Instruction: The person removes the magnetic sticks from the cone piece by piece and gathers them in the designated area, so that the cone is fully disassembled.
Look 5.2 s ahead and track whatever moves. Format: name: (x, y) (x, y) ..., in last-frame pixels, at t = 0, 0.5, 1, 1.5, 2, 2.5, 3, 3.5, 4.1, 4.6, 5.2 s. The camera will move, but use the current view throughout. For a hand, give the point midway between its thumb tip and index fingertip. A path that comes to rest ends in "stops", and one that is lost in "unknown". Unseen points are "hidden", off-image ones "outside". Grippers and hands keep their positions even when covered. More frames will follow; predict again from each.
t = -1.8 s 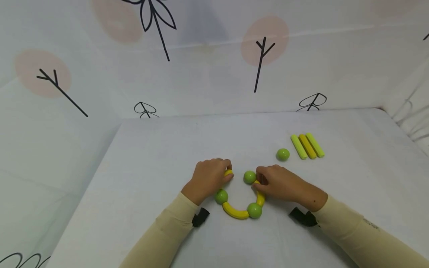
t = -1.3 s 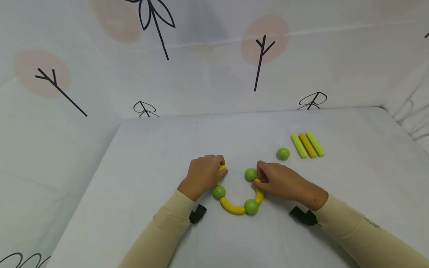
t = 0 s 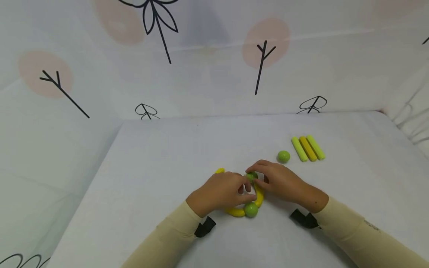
green magnetic ball: (252, 177) (254, 177) (254, 177) (255, 177) (258, 173) (275, 146) (289, 140) (288, 146) (293, 151) stops
green magnetic ball: (251, 210) (247, 203) (238, 198) (239, 197) (237, 195) stops
curved yellow magnetic stick: (219, 171) (215, 173) (212, 166) (212, 164) stops
left hand: (258, 197) (257, 205) (246, 203) (250, 202) (249, 202) (248, 202) (249, 201) (248, 202) (252, 201) (245, 202) (246, 199)
right hand: (257, 179) (260, 176) (259, 180) (261, 181) (264, 176) (279, 148) (294, 141) (295, 146) (286, 145) (262, 189) (258, 197)

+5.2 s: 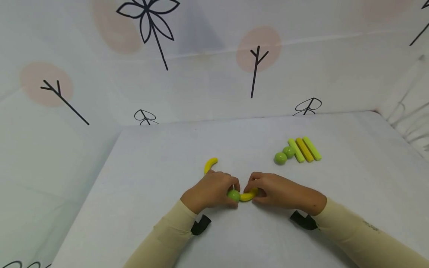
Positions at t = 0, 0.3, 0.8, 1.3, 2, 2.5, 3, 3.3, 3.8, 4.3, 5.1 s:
green magnetic ball: (233, 197) (234, 197) (233, 197) (233, 196) (234, 195) (234, 192) (240, 189) (243, 187) (244, 183) (246, 184) (251, 170)
curved yellow magnetic stick: (250, 196) (251, 196) (257, 186) (265, 192) stops
curved yellow magnetic stick: hidden hidden hidden hidden hidden (224, 194) (229, 191) (231, 190) stops
left hand: (244, 201) (244, 202) (243, 202) (243, 202) (244, 201) (235, 194) (243, 191) (246, 191) (242, 195) stops
right hand: (256, 199) (256, 200) (263, 191) (271, 196) (264, 188) (254, 193) (250, 192) (250, 190) (252, 187) (252, 187) (257, 173)

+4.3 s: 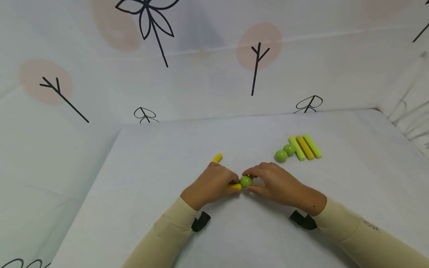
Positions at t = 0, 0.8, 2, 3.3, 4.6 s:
green magnetic ball: (247, 182) (251, 168) (275, 140) (279, 143) (279, 143)
left hand: (244, 194) (244, 193) (242, 192) (228, 180) (229, 183)
right hand: (252, 185) (257, 171) (281, 141) (257, 169) (245, 193)

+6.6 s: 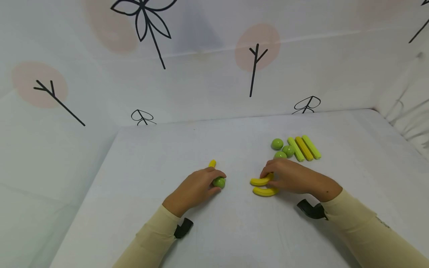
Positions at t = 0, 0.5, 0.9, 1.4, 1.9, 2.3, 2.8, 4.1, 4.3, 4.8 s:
green magnetic ball: (219, 182) (219, 182) (220, 182) (223, 185) (223, 185) (223, 186) (229, 187) (259, 148) (263, 147) (263, 151)
curved yellow magnetic stick: (212, 164) (212, 164) (211, 165) (214, 173) (213, 175) (215, 182) (218, 186) stops
left hand: (229, 185) (229, 185) (230, 186) (224, 181) (220, 183) (223, 186) (227, 189) (226, 193) (226, 193) (229, 190)
right hand: (271, 185) (271, 186) (269, 185) (254, 181) (233, 187) (231, 189) (233, 190) (265, 151) (268, 149) (269, 153)

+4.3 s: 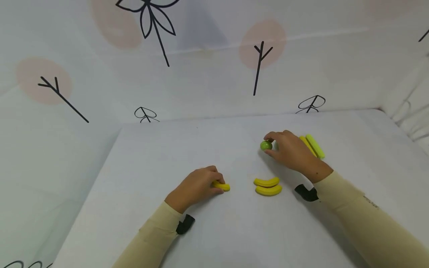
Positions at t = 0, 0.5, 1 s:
curved yellow magnetic stick: (221, 185) (223, 185) (255, 170)
left hand: (229, 191) (232, 188) (264, 173)

